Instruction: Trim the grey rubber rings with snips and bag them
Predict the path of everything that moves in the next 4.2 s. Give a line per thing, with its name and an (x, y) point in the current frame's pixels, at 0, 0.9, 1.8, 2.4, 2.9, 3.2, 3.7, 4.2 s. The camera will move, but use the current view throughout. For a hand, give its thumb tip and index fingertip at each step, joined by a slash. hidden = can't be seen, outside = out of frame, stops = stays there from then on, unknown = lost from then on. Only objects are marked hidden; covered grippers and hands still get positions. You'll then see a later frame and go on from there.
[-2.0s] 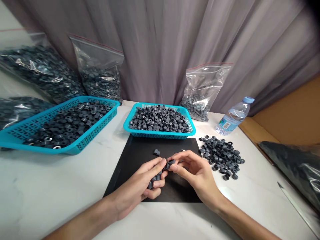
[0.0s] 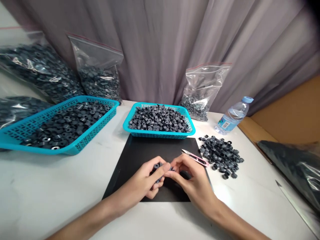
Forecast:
handful of grey rubber rings: (158, 173) (157, 175) (158, 176) (159, 181) stops
left hand: (172, 162)/(168, 174) (171, 162)/(168, 176) (168, 157)/(174, 171) (171, 162)/(173, 177) (170, 159)/(175, 176) (170, 159)/(173, 174) (169, 159)/(173, 171) (170, 163)/(172, 168)
right hand: (167, 173)/(171, 170) (181, 161)/(181, 167) (180, 165)/(175, 165) (178, 168)/(172, 167) (178, 166)/(172, 167) (178, 167)/(170, 164) (182, 167)/(179, 162) (175, 171)/(170, 163)

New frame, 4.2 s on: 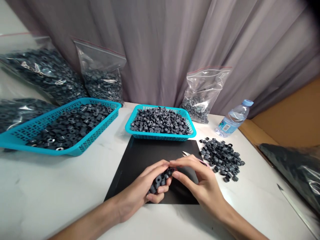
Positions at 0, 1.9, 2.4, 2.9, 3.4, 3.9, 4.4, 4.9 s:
clear zip bag partly filled with grey rings: (202, 96) (196, 94) (204, 95) (215, 87) (207, 90) (213, 88) (206, 88) (205, 89)
handful of grey rubber rings: (160, 181) (149, 155) hidden hidden hidden hidden hidden hidden
left hand: (171, 164)/(173, 170) (166, 137)/(154, 152) (216, 84)/(210, 84) unknown
right hand: (176, 173)/(171, 165) (199, 81)/(199, 81) (213, 87)/(206, 88) (226, 81)/(219, 81) (228, 76)/(222, 76) (235, 70)/(225, 71) (233, 75)/(242, 53) (232, 82)/(235, 80)

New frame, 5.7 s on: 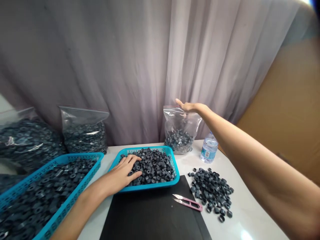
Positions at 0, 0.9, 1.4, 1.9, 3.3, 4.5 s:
left hand: (141, 170)/(142, 161) (143, 170)/(143, 162) (143, 171)/(143, 162) (144, 171)/(143, 162) (143, 169)/(144, 165) (148, 165)/(147, 160)
right hand: (171, 108)/(177, 114) (181, 114)/(184, 116) (183, 118)/(184, 118) (181, 123)/(181, 123) (186, 110)/(184, 110) (162, 160)/(162, 156)

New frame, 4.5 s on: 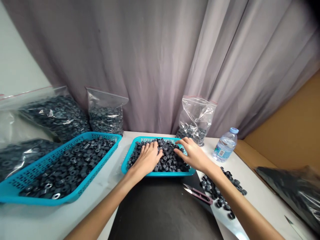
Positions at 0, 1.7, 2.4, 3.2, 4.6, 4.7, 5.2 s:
handful of grey rubber rings: hidden (152, 137) (154, 136) (164, 192) (160, 195) (159, 197) (155, 199)
handful of grey rubber rings: hidden (177, 150) (184, 145) (177, 186) (174, 196) stops
left hand: (162, 150)/(160, 146) (155, 133)/(155, 136) (154, 129)/(153, 135) (167, 192)/(167, 192) (170, 197)/(172, 177) (169, 190)/(172, 175) (163, 169)/(170, 167)
right hand: (176, 148)/(176, 144) (175, 150)/(175, 152) (183, 135)/(181, 142) (176, 178)/(174, 184) (180, 237)/(181, 224) (177, 224)/(177, 222) (176, 182)/(178, 181)

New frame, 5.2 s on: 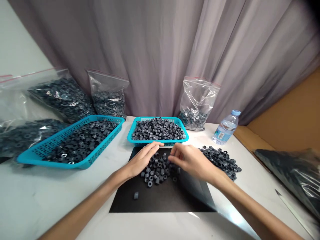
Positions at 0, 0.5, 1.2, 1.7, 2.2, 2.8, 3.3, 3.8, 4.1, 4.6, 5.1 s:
left hand: (159, 145)/(166, 144) (159, 147)/(164, 145) (151, 143)/(155, 146) (164, 117)/(163, 114) (168, 118)/(166, 113) (170, 113)/(168, 110) (174, 121)/(173, 117) (172, 106)/(168, 109) (153, 125)/(148, 132) (146, 148)/(141, 154) (149, 150)/(147, 155)
right hand: (171, 156)/(173, 156) (160, 128)/(161, 127) (168, 157)/(166, 157) (171, 164)/(164, 163) (168, 164)/(159, 161) (164, 159)/(160, 154) (161, 161)/(155, 153) (179, 127)/(180, 130) (175, 124)/(175, 126) (153, 119)/(153, 116) (160, 118)/(161, 116)

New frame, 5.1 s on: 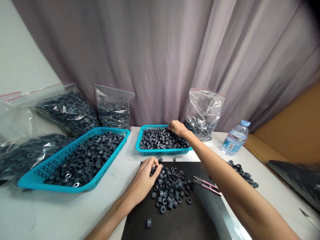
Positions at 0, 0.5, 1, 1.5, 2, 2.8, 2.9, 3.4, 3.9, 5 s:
left hand: (161, 165)/(159, 170) (158, 163)/(158, 160) (159, 159)/(161, 162) (156, 161)/(157, 161) (154, 156)/(156, 156) (150, 175)/(150, 172) (151, 176)/(151, 172) (152, 167)/(148, 174) (160, 164)/(162, 166) (168, 154)/(165, 146)
right hand: (168, 128)/(168, 125) (175, 126)/(176, 126) (181, 166)/(183, 168) (174, 161)/(166, 157) (173, 165)/(167, 168) (178, 167)/(175, 169) (176, 164)/(173, 167) (165, 162)/(163, 165) (187, 141)/(187, 144) (182, 148)/(182, 151)

